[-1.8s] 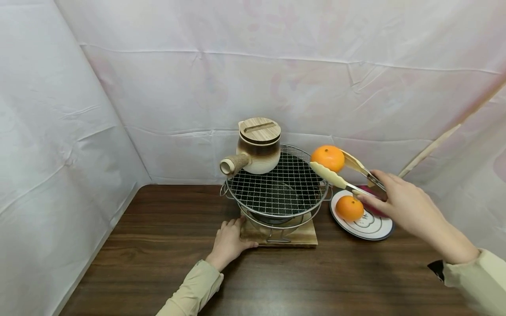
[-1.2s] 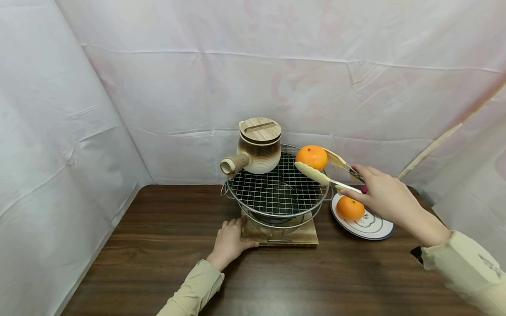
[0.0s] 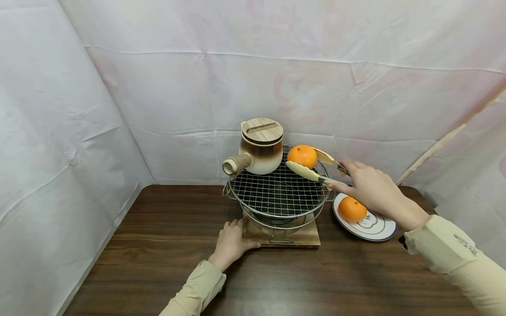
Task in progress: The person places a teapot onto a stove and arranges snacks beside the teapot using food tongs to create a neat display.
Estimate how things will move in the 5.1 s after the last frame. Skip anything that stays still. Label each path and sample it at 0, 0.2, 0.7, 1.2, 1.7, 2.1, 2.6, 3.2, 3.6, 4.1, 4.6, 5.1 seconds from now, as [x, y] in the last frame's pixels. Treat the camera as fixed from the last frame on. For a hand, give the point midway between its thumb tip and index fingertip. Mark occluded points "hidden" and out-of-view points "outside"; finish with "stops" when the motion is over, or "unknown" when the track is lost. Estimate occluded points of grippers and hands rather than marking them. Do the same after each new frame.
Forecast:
metal food tongs with cream tips: [315, 177] [314, 176] [312, 176] [311, 176] [311, 176] [310, 175] [311, 176] [315, 169] [328, 171] [352, 174] [373, 184] [378, 196]
right hand: [335, 174] [333, 172] [331, 171] [331, 171] [330, 172] [328, 171] [330, 172] [336, 167] [350, 169] [373, 175] [394, 185] [400, 201]

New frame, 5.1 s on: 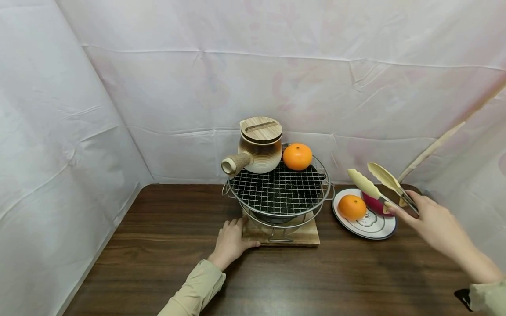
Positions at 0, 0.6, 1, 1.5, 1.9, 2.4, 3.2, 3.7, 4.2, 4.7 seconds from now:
metal food tongs with cream tips: [377, 195] [372, 208] [370, 213] [366, 216] [364, 218] [362, 220] [361, 220] [367, 212] [371, 203] [374, 192]
orange mandarin: [352, 207] [352, 207] [352, 207] [352, 207] [352, 207] [352, 206] [352, 206] [357, 195] [361, 184] [364, 171]
right hand: [400, 199] [393, 214] [392, 218] [388, 221] [385, 222] [381, 225] [381, 224] [388, 216] [392, 207] [394, 198]

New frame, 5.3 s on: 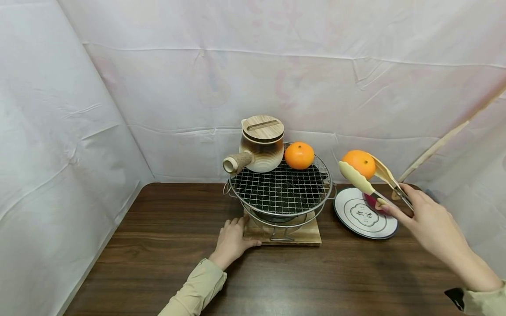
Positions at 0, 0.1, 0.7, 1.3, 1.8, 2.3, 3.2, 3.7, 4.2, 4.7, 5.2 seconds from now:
metal food tongs with cream tips: [370, 190] [369, 190] [358, 192] [349, 194] [341, 195] [336, 196] [334, 197] [332, 201] [332, 201] [332, 201] [338, 195]
orange mandarin: [358, 165] [357, 164] [345, 167] [335, 169] [326, 170] [320, 172] [318, 172] [316, 176] stops
right hand: [392, 195] [391, 194] [380, 195] [370, 196] [363, 195] [358, 196] [355, 196] [354, 198] [354, 199] [354, 198] [361, 195]

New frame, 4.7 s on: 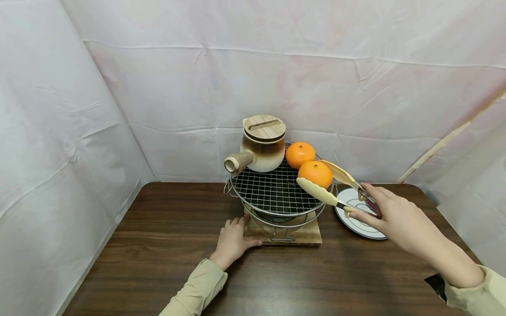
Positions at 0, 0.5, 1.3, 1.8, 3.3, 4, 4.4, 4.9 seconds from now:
metal food tongs with cream tips: [334, 201] [340, 195] [360, 186] [375, 187] [394, 209] [395, 216] stops
right hand: [356, 198] [363, 195] [385, 188] [399, 190] [417, 216] [419, 222] stops

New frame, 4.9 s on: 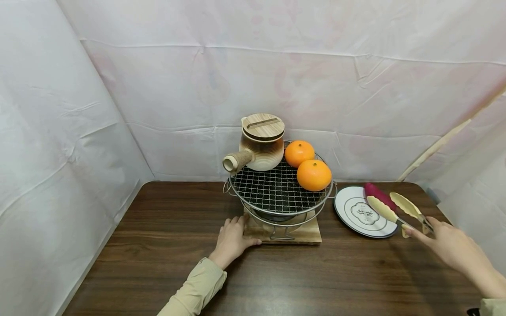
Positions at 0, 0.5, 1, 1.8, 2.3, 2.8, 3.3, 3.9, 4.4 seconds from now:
metal food tongs with cream tips: [395, 218] [394, 220] [390, 224] [387, 224] [389, 222] [393, 215] [397, 205] [391, 200] [389, 199]
purple sweet potato: [380, 196] [380, 196] [376, 201] [374, 200] [376, 198] [379, 189] [382, 175] [373, 164] [366, 157]
right hand: [417, 224] [417, 230] [414, 235] [408, 233] [410, 231] [414, 222] [418, 214] [414, 207] [414, 204]

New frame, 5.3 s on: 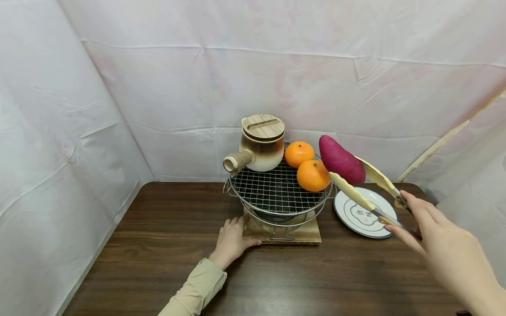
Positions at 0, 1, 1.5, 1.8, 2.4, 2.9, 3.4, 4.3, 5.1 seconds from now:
metal food tongs with cream tips: [371, 207] [336, 222] [326, 224] [324, 224] [323, 225] [322, 224] [322, 223] [324, 219] [346, 208]
purple sweet potato: [342, 161] [301, 179] [291, 185] [290, 187] [289, 188] [289, 189] [292, 191] stops
right hand: [396, 210] [358, 221] [348, 224] [347, 224] [344, 224] [344, 223] [344, 222] [345, 219] [369, 209]

